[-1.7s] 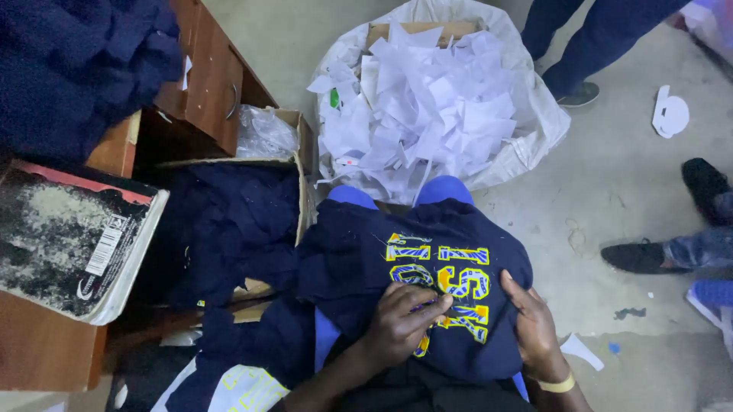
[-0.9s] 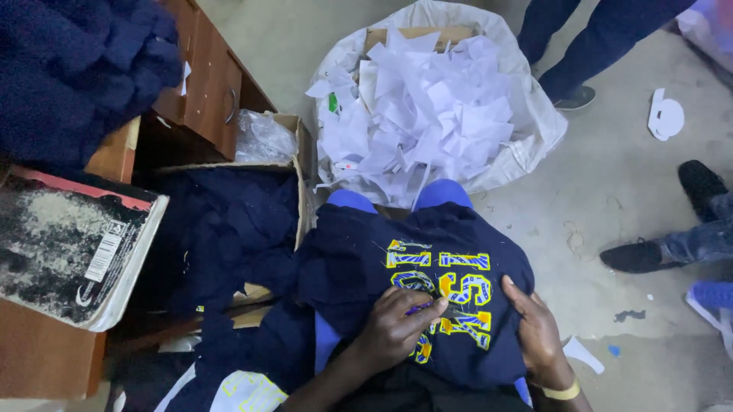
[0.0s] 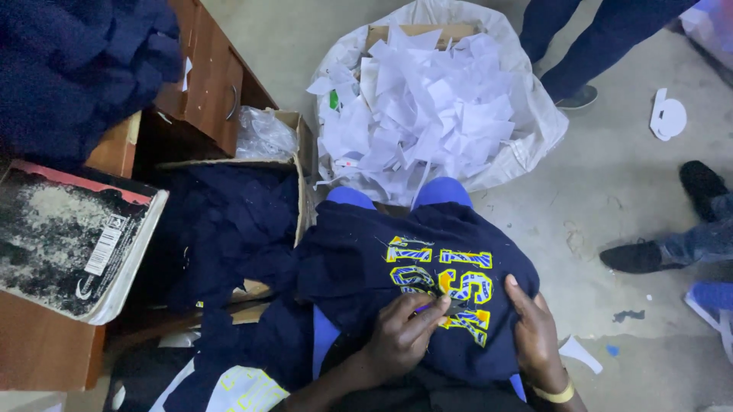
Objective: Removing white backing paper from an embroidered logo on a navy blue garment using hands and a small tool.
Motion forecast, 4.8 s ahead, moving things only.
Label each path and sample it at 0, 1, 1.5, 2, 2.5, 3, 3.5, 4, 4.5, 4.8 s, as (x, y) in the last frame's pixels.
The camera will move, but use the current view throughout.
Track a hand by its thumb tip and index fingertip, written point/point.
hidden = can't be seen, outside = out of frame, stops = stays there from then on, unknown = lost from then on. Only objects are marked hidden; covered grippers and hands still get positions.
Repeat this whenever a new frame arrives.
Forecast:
small purple-handled thread snips: (442, 308) (444, 306) (445, 311) (450, 310) (445, 312) (446, 314) (456, 310) (464, 311) (453, 294) (434, 293)
left hand: (443, 316)/(446, 298) (440, 313)/(445, 297) (451, 325)/(454, 308) (451, 323)/(457, 310) (446, 323)/(453, 309) (448, 322)/(453, 303) (462, 321)/(461, 296) (471, 321)/(465, 298) (455, 301)/(451, 277) (438, 300)/(438, 280)
right hand: (515, 304)/(510, 279) (512, 312)/(504, 287) (500, 283)/(490, 270) (503, 303)/(498, 279) (513, 306)/(500, 281) (501, 309)/(494, 283) (496, 284)/(485, 271) (495, 282)/(487, 270) (510, 323)/(499, 284) (466, 330)/(466, 298)

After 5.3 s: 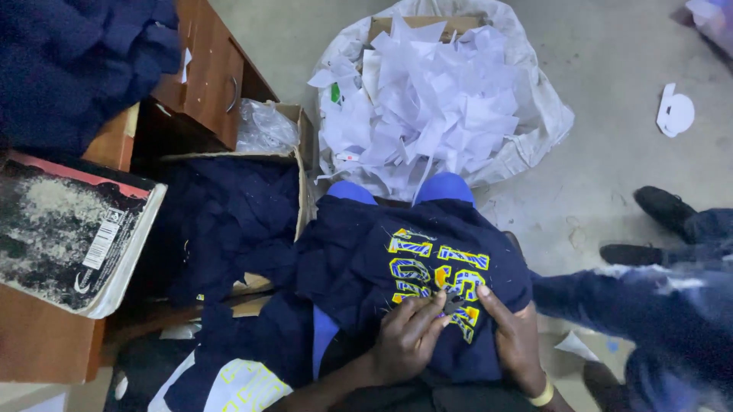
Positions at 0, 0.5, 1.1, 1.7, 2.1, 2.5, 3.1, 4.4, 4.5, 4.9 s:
small purple-handled thread snips: (444, 307) (449, 307) (429, 303) (422, 300) (422, 299) (420, 295) (406, 283) (419, 297) (404, 281) (418, 301)
left hand: (447, 317)/(444, 295) (448, 314)/(451, 297) (435, 310)/(428, 289) (428, 307)/(420, 284) (429, 307)/(420, 283) (425, 302)/(419, 281) (413, 292)/(420, 279) (420, 299)/(427, 285) (403, 289)/(413, 267) (421, 304)/(421, 286)
right hand: (479, 288)/(492, 256) (481, 285)/(489, 258) (499, 288)/(465, 287) (501, 287)/(469, 283) (498, 291)/(459, 288) (511, 292)/(485, 280) (493, 297)/(477, 288) (491, 297)/(476, 285) (491, 295)/(476, 284) (494, 289)/(473, 279)

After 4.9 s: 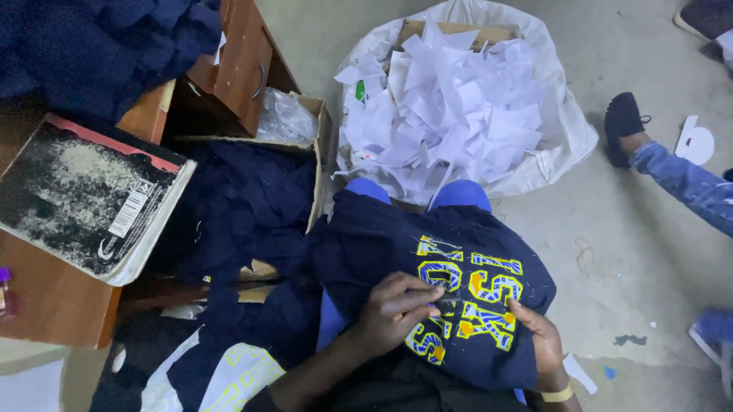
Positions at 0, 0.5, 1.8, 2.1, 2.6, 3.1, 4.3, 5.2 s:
small purple-handled thread snips: (435, 303) (442, 314) (444, 298) (444, 307) (447, 306) (454, 310) (464, 312) (456, 316)
left hand: (437, 307)/(441, 289) (448, 321)/(441, 301) (444, 302)/(448, 290) (446, 312)/(452, 297) (445, 310)/(453, 295) (455, 314)/(461, 303) (469, 317)/(471, 304) (457, 325)/(465, 309)
right hand: (508, 300)/(486, 289) (502, 302)/(478, 291) (492, 333)/(494, 308) (492, 331)/(493, 301) (491, 332)/(493, 305) (498, 298)/(501, 275) (506, 293)/(509, 269) (492, 340)/(493, 313)

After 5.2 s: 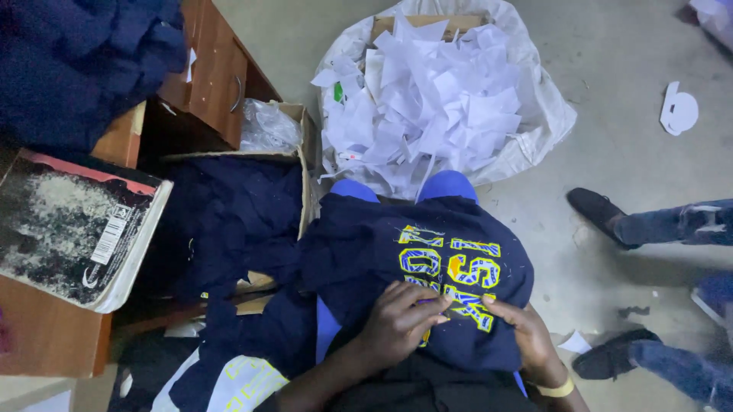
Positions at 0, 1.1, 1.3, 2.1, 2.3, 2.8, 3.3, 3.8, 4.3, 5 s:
small purple-handled thread snips: (442, 308) (435, 307) (434, 307) (415, 324) (417, 317) (421, 314) (417, 308) (419, 303) (426, 306) (420, 305)
left hand: (445, 317)/(450, 301) (434, 314)/(437, 300) (428, 307)/(440, 302) (428, 323)/(420, 305) (429, 317)/(420, 296) (433, 314)/(422, 297) (422, 309)/(412, 296) (425, 309)/(416, 293) (430, 314)/(426, 295) (427, 309)/(419, 293)
right hand: (485, 329)/(484, 302) (495, 299)/(479, 286) (495, 329)/(490, 306) (495, 300)/(474, 286) (494, 296)/(475, 284) (487, 297)/(462, 286) (491, 298)/(467, 291) (490, 308)/(473, 292) (500, 307)/(477, 290) (500, 313)/(469, 297)

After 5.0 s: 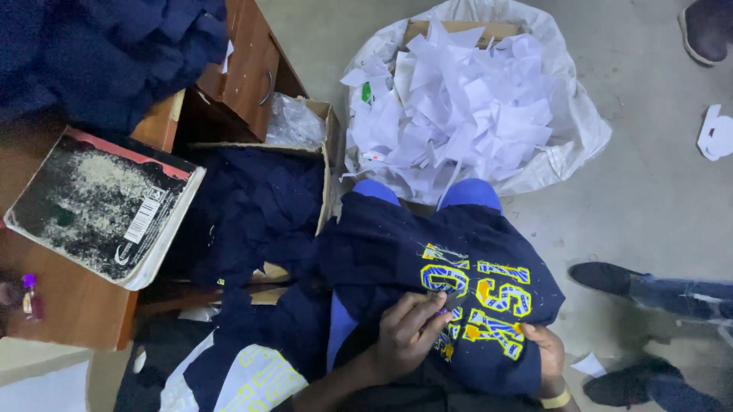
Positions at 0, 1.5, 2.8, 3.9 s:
small purple-handled thread snips: (443, 309) (440, 310) (433, 305) (458, 297)
left hand: (449, 314)/(443, 296) (448, 317)/(441, 298) (442, 309)/(433, 292) (456, 304)/(458, 287)
right hand: (522, 323)/(489, 304) (519, 331)/(487, 303) (509, 331)/(492, 304) (493, 322)/(497, 292)

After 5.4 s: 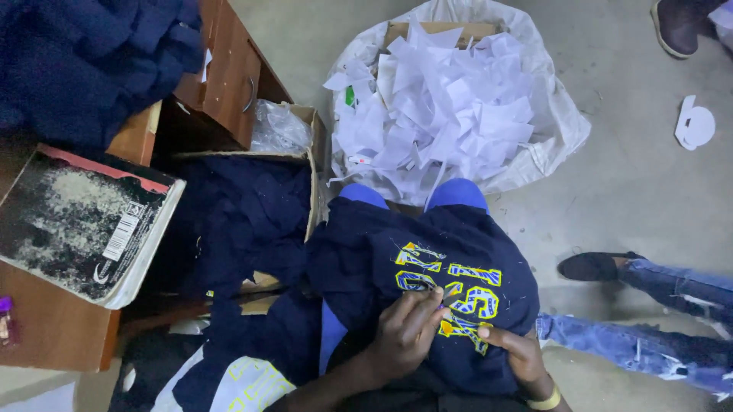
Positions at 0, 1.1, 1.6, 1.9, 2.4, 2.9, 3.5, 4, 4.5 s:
small purple-handled thread snips: (442, 304) (428, 282) (441, 306) (445, 308) (445, 308) (445, 309) (448, 320) stops
left hand: (444, 310)/(440, 290) (443, 282)/(454, 277) (443, 315)/(447, 283) (444, 314)/(448, 290) (444, 314)/(447, 290) (444, 314)/(449, 295) (452, 330)/(455, 308) (452, 325)/(458, 310) (459, 330)/(466, 313)
right hand: (478, 324)/(479, 292) (481, 312)/(472, 284) (505, 309)/(481, 290) (504, 314)/(484, 298) (510, 315)/(497, 301) (511, 303)/(488, 290) (521, 324)/(503, 299) (510, 314)/(501, 297) (506, 298)/(500, 275)

